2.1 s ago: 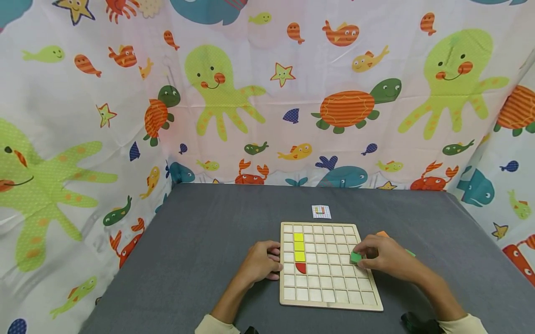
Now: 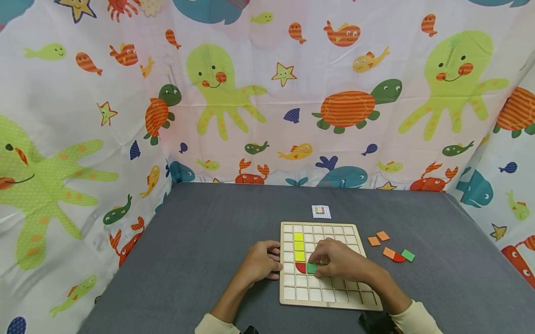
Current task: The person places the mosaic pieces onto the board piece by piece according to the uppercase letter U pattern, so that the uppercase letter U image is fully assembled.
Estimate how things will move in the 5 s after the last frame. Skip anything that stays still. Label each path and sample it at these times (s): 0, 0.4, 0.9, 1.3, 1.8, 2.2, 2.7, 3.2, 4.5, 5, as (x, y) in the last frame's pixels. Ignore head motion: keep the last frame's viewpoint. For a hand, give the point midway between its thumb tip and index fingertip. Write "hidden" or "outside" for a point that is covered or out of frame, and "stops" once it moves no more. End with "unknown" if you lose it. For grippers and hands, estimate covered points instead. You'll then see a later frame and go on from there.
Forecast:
green square tile: (408, 255) (408, 255) (408, 255) (408, 255) (408, 255) (408, 255) (408, 255) (409, 255) (392, 250) (369, 251)
right hand: (312, 268) (313, 267) (328, 261) (348, 256) (371, 253) (386, 251) (399, 250) (403, 252) (390, 251) (368, 250)

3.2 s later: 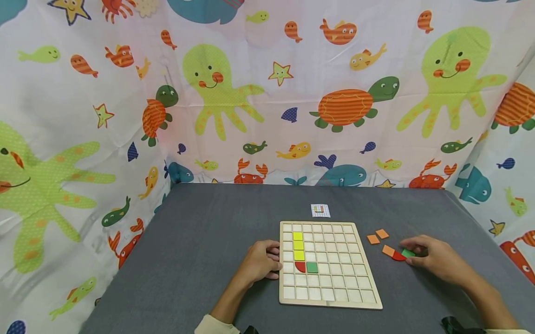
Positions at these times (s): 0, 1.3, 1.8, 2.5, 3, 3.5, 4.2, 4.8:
green square tile: (408, 253) (390, 248) (368, 249) (343, 255) (331, 260) (324, 267) stops
right hand: (402, 250) (389, 249) (367, 249) (342, 255) (330, 259) (323, 266) (323, 268) (336, 258)

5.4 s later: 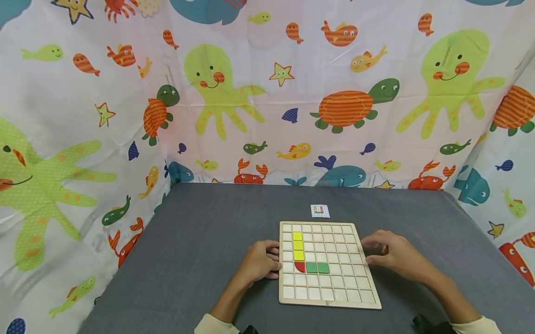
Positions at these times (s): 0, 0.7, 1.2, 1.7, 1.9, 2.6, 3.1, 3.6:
red quarter-circle tile: hidden hidden (396, 256) (395, 256) (395, 255) (388, 255) (370, 256) (352, 258)
right hand: (362, 250) (386, 250) (392, 254) (394, 254) (394, 255) (385, 256) (366, 256) (349, 258)

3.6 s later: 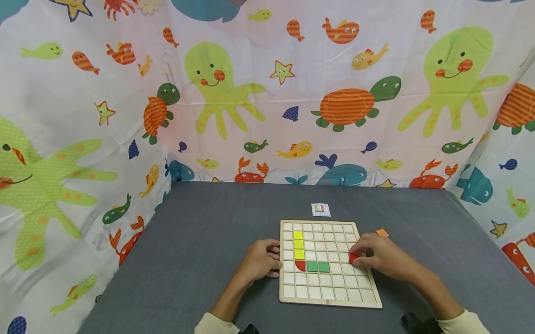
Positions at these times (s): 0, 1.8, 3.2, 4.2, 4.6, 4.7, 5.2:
red quarter-circle tile: (353, 258) (335, 267) stops
right hand: (350, 257) (334, 265) (369, 251) (385, 252) stops

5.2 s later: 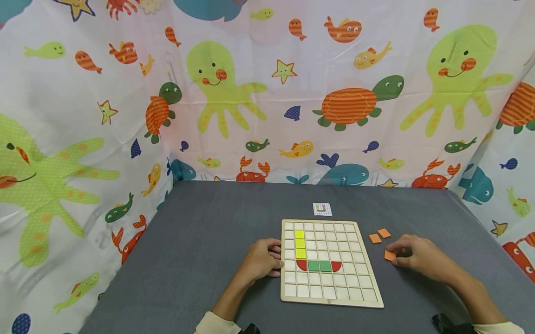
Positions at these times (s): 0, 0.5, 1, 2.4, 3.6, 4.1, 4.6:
orange square tile: (390, 256) (377, 251) (360, 250) (336, 254) stops
right hand: (388, 255) (375, 251) (358, 249) (337, 252) (345, 247) (357, 241) (366, 239)

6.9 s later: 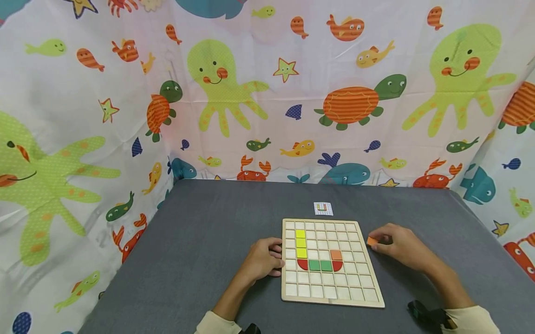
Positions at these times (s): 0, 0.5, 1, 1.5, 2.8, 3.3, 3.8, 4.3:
orange square tile: (372, 242) (359, 241) (345, 240) (338, 242) (334, 245) stops
right hand: (369, 242) (356, 240) (344, 239) (336, 241) (335, 242) (347, 237) (366, 233) (381, 232)

